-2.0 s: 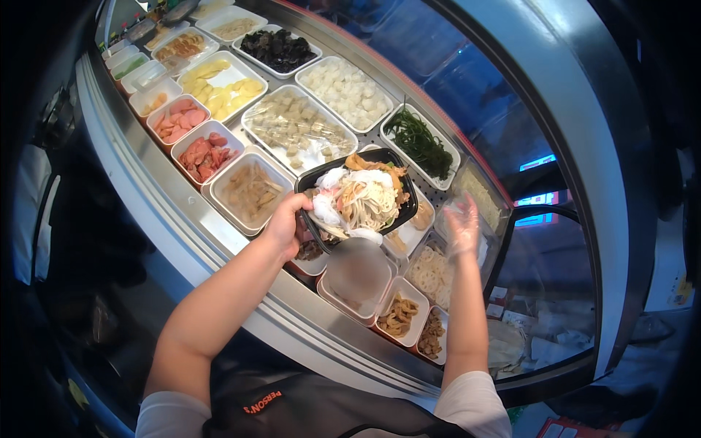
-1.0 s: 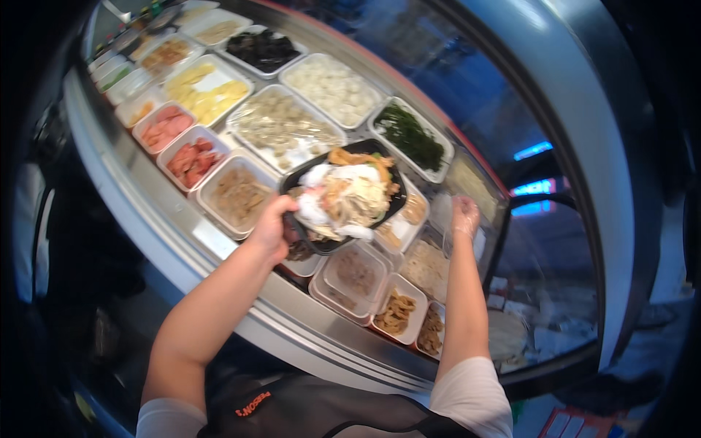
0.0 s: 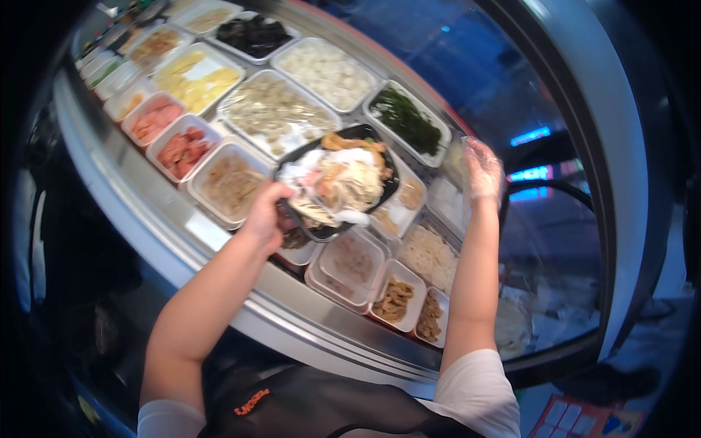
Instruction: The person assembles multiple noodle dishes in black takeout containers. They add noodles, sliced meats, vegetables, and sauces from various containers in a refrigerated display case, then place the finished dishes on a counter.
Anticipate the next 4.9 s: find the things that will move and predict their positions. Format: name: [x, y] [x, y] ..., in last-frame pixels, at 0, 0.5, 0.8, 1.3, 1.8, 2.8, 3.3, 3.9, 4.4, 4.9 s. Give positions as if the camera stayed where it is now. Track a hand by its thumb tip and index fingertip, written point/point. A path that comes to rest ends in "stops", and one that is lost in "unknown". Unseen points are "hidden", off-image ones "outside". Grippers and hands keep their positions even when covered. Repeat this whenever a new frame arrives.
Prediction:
black takeout container of mixed toppings: [335, 183] [342, 184] [333, 180] [335, 181] [336, 179] [72, 165] [77, 149] [91, 146] stops
handful of white glass noodles: hidden hidden [441, 204] [474, 192] [464, 209] [33, 194] [75, 161] [84, 161] stops
left hand: [289, 187]/[301, 186] [290, 192]/[305, 182] [283, 189]/[297, 182] [285, 188]/[298, 182] [295, 189]/[303, 189] [55, 209]/[64, 191] [54, 186]/[72, 165] [62, 174]/[80, 161] [64, 164]/[81, 159] [63, 164]/[81, 158]
right hand: [466, 151]/[467, 142] [441, 200]/[442, 197] [440, 204]/[441, 199] [474, 186]/[474, 190] [464, 205]/[465, 204] [40, 207]/[29, 195] [64, 126]/[70, 107] [146, 87]/[161, 75] [128, 88]/[143, 75] [128, 93]/[141, 82]

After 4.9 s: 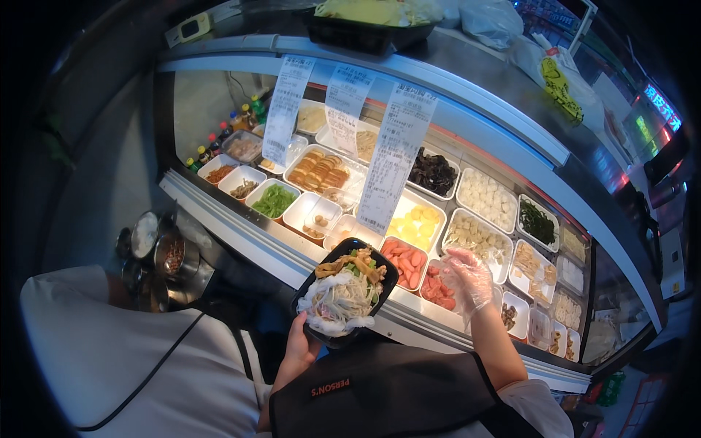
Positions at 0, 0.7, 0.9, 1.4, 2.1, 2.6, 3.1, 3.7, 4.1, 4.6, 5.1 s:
black takeout container of mixed toppings: [344, 291] [327, 303] [319, 309] [320, 316] [340, 301] [338, 290] [341, 290] [342, 290] [341, 290] [340, 294] [336, 306]
handful of white round pieces: hidden hidden hidden hidden [475, 212] [378, 268] [377, 268] [376, 267] [380, 268] [379, 270] [375, 286]
left hand: [301, 310]/[317, 302] [278, 318]/[293, 312] [270, 321]/[284, 313] [277, 331]/[291, 317] [299, 327]/[313, 316] [302, 315]/[315, 302] [305, 313]/[320, 302] [305, 315]/[317, 303] [304, 315]/[318, 303] [296, 318]/[311, 307] [292, 329]/[303, 315]
right hand: [452, 263]/[451, 251] [503, 247]/[503, 243] [499, 236]/[501, 232] [481, 202]/[484, 197] [473, 202]/[476, 194] [380, 273]/[377, 257] [354, 285]/[366, 247] [374, 281]/[383, 246] [387, 270]/[393, 241] [468, 214]/[469, 208] [433, 214]/[429, 211]

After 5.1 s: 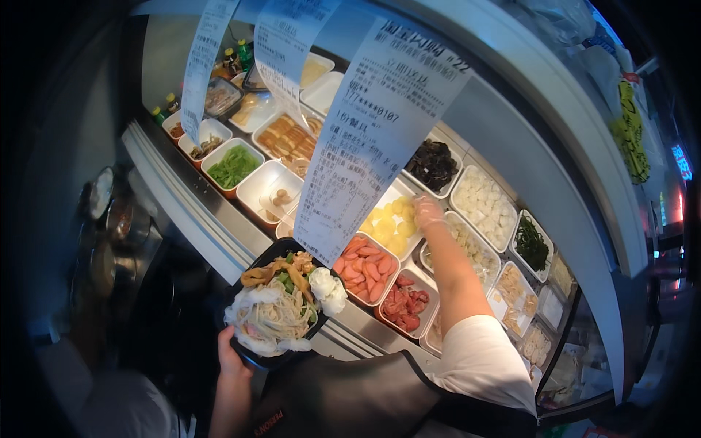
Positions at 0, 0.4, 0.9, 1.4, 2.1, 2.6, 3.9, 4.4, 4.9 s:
black takeout container of mixed toppings: [280, 306] [280, 302] [281, 299] [284, 291] [187, 315] [180, 300] [149, 287] [147, 268] hidden
handful of white round pieces: [328, 290] [334, 282] [333, 280] [330, 251] [208, 276] [187, 262] [158, 250] [180, 239] hidden
handful of yellow potato slices: hidden [410, 210] [422, 191] [277, 323] [185, 323] [178, 303] [143, 297] [132, 286] hidden
left hand: [228, 326]/[244, 308] [233, 324]/[251, 308] [232, 323]/[249, 305] [247, 318]/[258, 303] [179, 355]/[185, 333] [171, 343]/[177, 326] [144, 330]/[150, 312] [122, 309]/[135, 288] unknown
right hand: [417, 209]/[414, 204] [413, 211]/[412, 204] [424, 194]/[425, 190] [299, 317]/[290, 293] [158, 192]/[169, 173] [141, 185]/[146, 193] [141, 191]/[148, 199] [188, 221]/[188, 219] [317, 280]/[308, 273]

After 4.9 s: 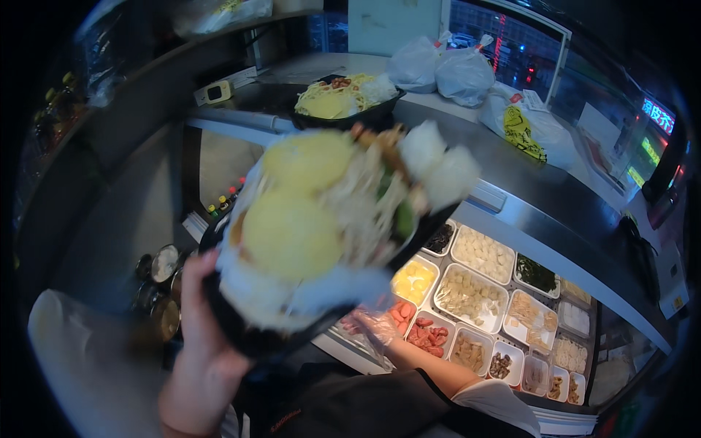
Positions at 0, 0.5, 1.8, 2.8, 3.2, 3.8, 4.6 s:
black takeout container of mixed toppings: [326, 230] [430, 124] hidden [453, 119] stops
paper order receipt: hidden hidden hidden [340, 436] [364, 324] [419, 260] [432, 244]
handful of yellow potato slices: [296, 208] [449, 87] hidden hidden [478, 89] stops
left hand: [203, 246]/[259, 232] [378, 92]/[386, 131] unknown
right hand: [351, 311]/[344, 310] [401, 325]/[391, 322] outside [318, 397]/[318, 387] [395, 298]/[367, 280] [469, 277]/[478, 236] [456, 240]/[465, 207]

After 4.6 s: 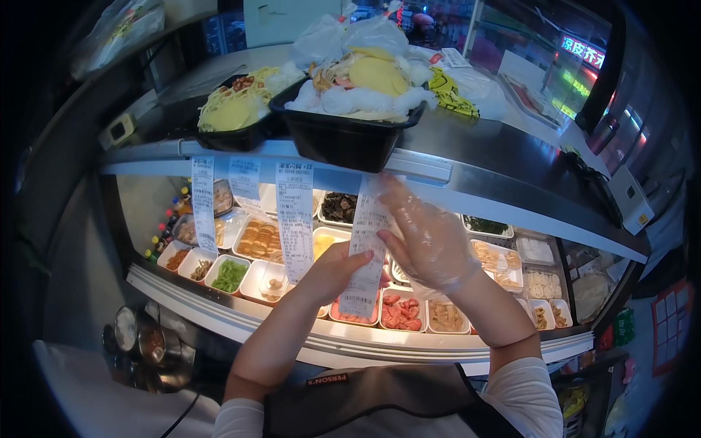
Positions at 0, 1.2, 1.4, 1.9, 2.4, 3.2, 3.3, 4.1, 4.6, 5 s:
paper order receipt: [367, 243] [430, 258] [430, 258] [430, 258] hidden hidden hidden hidden hidden hidden
right hand: [391, 234]/[390, 200] outside outside outside outside outside unknown

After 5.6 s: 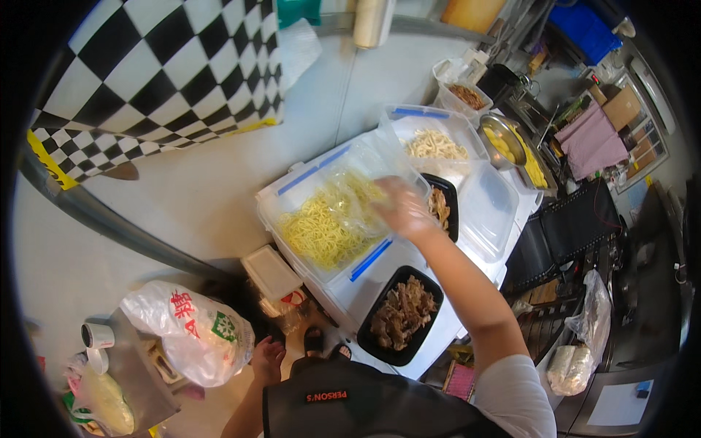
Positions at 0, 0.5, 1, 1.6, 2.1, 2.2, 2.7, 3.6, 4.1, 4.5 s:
clear plastic sheet: [367, 195] [375, 192] [440, 41] hidden hidden hidden [398, 317] [524, 246] [416, 308] [414, 304]
handful of yellow noodles: [361, 203] [362, 197] [407, 95] [462, 63] [544, 130] [548, 169] [401, 331] [402, 319] stops
left hand: [266, 343]/[269, 336] [253, 344]/[260, 343] [255, 334]/[262, 330] [258, 352]/[268, 348] [272, 360]/[281, 354] [275, 361]/[284, 356] [277, 371]/[284, 366] [280, 373]/[285, 368] [329, 358]/[335, 351] [328, 354]/[335, 348]
right hand: [383, 210]/[384, 186] [373, 192]/[373, 173] [434, 43]/[446, 23] [543, 16]/outside [618, 77]/[621, 46] [626, 98]/[632, 65] [427, 331]/[417, 316] [526, 249]/[514, 228] [445, 317]/[437, 314] [443, 304]/[436, 297]

